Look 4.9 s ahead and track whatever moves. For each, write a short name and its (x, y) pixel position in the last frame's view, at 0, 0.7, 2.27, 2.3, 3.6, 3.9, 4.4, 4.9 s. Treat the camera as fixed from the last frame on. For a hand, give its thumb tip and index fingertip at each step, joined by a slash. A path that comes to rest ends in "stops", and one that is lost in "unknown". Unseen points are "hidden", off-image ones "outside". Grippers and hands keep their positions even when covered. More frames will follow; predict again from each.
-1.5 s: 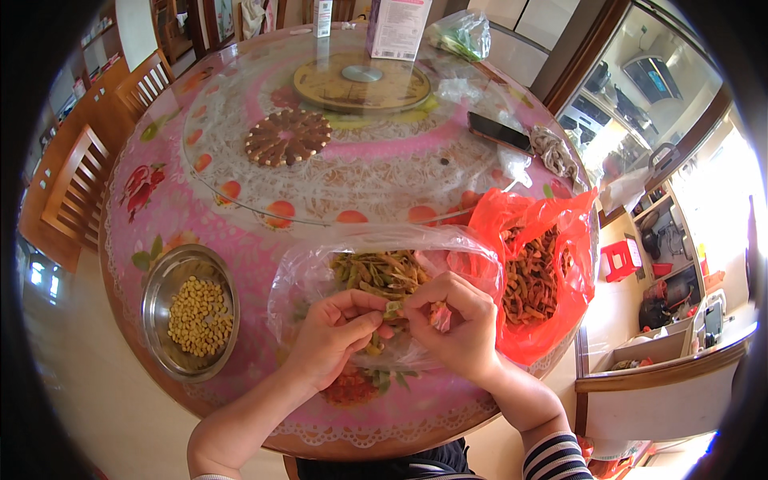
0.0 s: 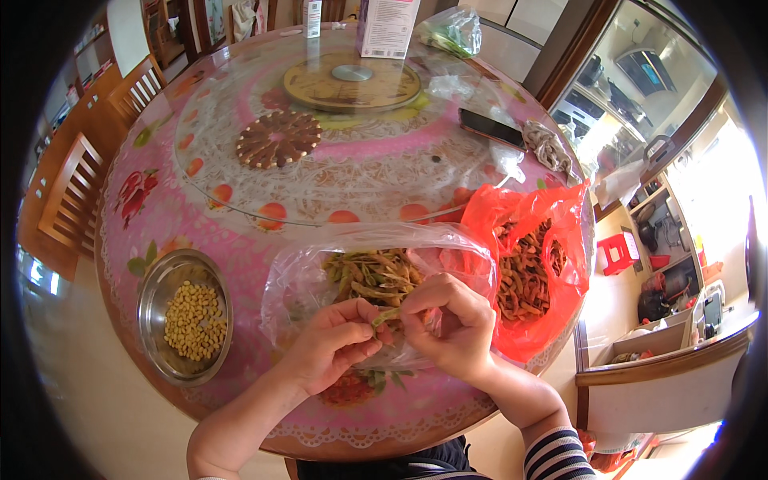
left hand: (367, 331)/(375, 321) (373, 328)/(372, 319) (170, 288)/(173, 280) (174, 286)/(177, 277) (387, 339)/(392, 326) (398, 342)/(407, 321) (403, 345)/(414, 324) (413, 351)/(423, 330)
right hand: (406, 313)/(412, 307) (406, 309)/(410, 304) (422, 270)/(424, 256) (422, 270)/(423, 257) (495, 249)/(501, 246) (537, 299)/(545, 291) (530, 317)/(535, 310) (489, 323)/(493, 315)

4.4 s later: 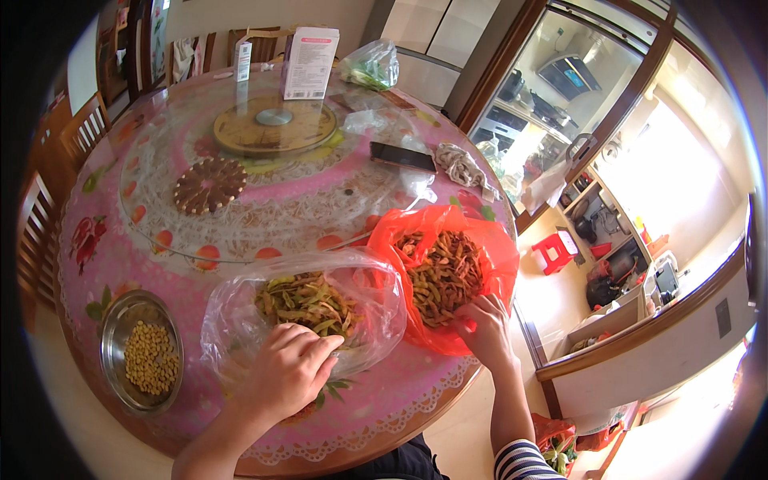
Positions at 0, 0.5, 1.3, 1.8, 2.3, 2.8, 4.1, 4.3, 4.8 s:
yellow-green soybean pod: hidden (402, 325) (320, 336) (314, 342) (311, 338) (300, 339) (303, 333) stops
left hand: (334, 361)/(339, 340) (342, 364)/(346, 343) (319, 347)/(314, 336) (320, 350)/(311, 341) (317, 348)/(303, 344) (306, 349)/(292, 347) (297, 332)/(300, 328) (297, 333)/(300, 325) (304, 343)/(300, 329)
right hand: (458, 323)/(461, 315) (409, 331)/(411, 323) (332, 342)/(322, 322) (326, 345)/(317, 332) (327, 340)/(316, 328) (317, 344)/(314, 336) (313, 339)/(321, 328) (312, 336)/(319, 325) (312, 338)/(313, 327)

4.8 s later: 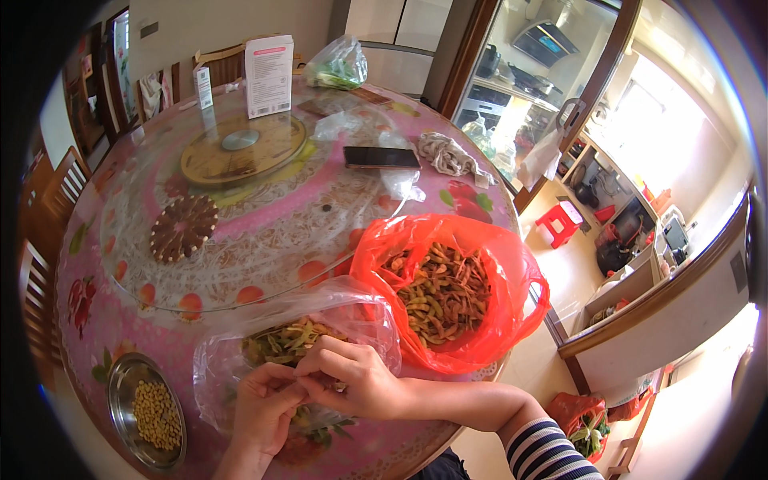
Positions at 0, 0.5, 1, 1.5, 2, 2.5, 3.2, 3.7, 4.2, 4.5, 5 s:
green soybean pod: hidden hidden hidden hidden hidden hidden (330, 372) (291, 357) (318, 372) (315, 374) (311, 379)
left hand: (299, 385)/(293, 372) (288, 382)/(280, 367) (288, 384)/(289, 371) (261, 375)/(263, 359) (268, 382)/(271, 365) (274, 373)/(279, 362) (298, 375)/(312, 369) (297, 369)/(292, 371) (319, 384)/(316, 372) (314, 384)/(308, 375) (314, 388)/(306, 377)
right hand: (306, 381)/(304, 371) (302, 386)/(298, 374) (304, 391)/(297, 381) (322, 336)/(324, 332) (477, 269)/(473, 260) (480, 265)/(483, 256) (349, 357)/(341, 352) (320, 375)/(306, 362) (324, 379)/(314, 365) (321, 380)/(312, 367) (320, 382)/(310, 372)

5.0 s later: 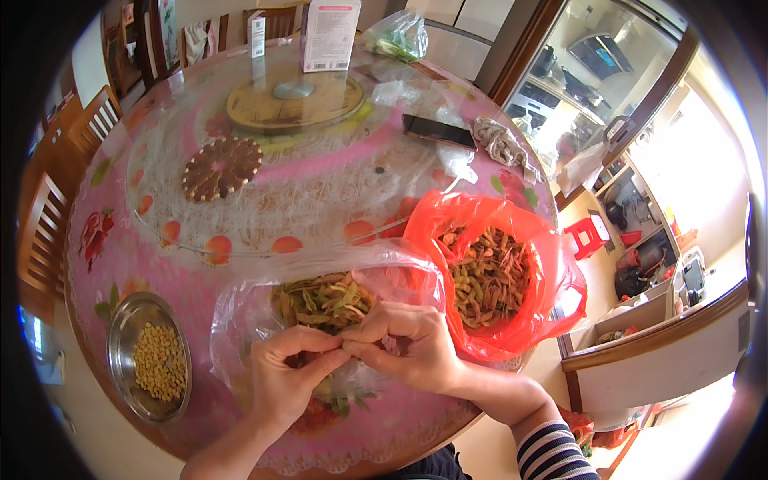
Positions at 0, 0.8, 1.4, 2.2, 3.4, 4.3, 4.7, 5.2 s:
green soybean pod: (343, 343) (336, 340) (336, 340) (338, 338) (348, 334) (335, 327) (337, 331) (331, 325)
left hand: (343, 354)/(337, 341) (339, 350)/(330, 340) (336, 351)/(326, 346) (342, 347)/(334, 340) (351, 344)/(342, 338) (337, 338)/(336, 329) (340, 341)/(335, 335) (331, 334)/(332, 329)
right hand: (354, 348)/(346, 336) (351, 345)/(347, 337) (350, 348)/(349, 340) (388, 233)/(396, 192) (391, 197)/(391, 178) (350, 330)/(345, 323) (348, 336)/(344, 331) (346, 330)/(342, 324)

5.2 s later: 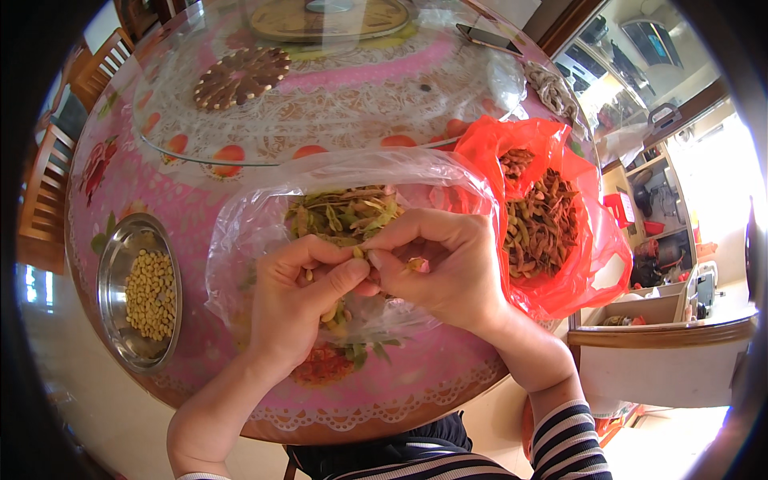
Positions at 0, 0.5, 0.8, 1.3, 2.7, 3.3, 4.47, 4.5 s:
left hand: (356, 264)/(359, 258) (339, 247)/(356, 235) (335, 256)/(350, 237) (304, 277)/(306, 270) (323, 273)/(327, 276) (324, 280)/(336, 276) (295, 219)/(317, 217) (290, 215)/(314, 215)
right hand: (376, 260)/(372, 252) (377, 255)/(371, 245) (380, 253)/(375, 243) (387, 238)/(390, 214) (556, 200)/(553, 188) (534, 180)/(534, 169) (453, 232)/(448, 215) (412, 244)/(400, 226)

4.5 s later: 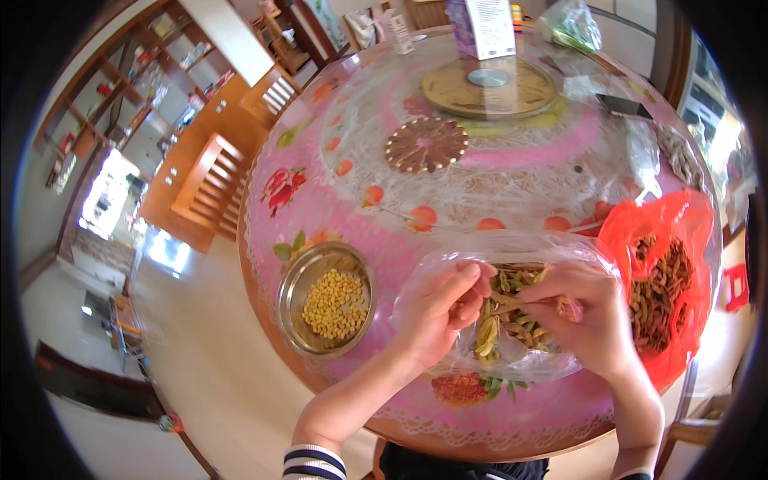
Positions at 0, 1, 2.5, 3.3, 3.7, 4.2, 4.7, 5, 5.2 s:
brownish soybean pod: (509, 300) (496, 315) (500, 317) (512, 317) (503, 321) (503, 315) (505, 312) (504, 319) (503, 319)
left hand: (474, 272)/(490, 275) (489, 323)/(483, 312) (484, 309)/(486, 299) (496, 321)/(496, 318) (489, 318)/(485, 313) (482, 313)/(477, 312) (492, 311)/(489, 301) (491, 323)/(490, 298) (485, 319)/(492, 302)
right hand: (555, 307)/(549, 292) (513, 327)/(512, 315) (517, 330)/(521, 320) (527, 322)/(526, 312) (521, 329)/(520, 317) (524, 321)/(520, 309) (524, 317)/(523, 308) stops

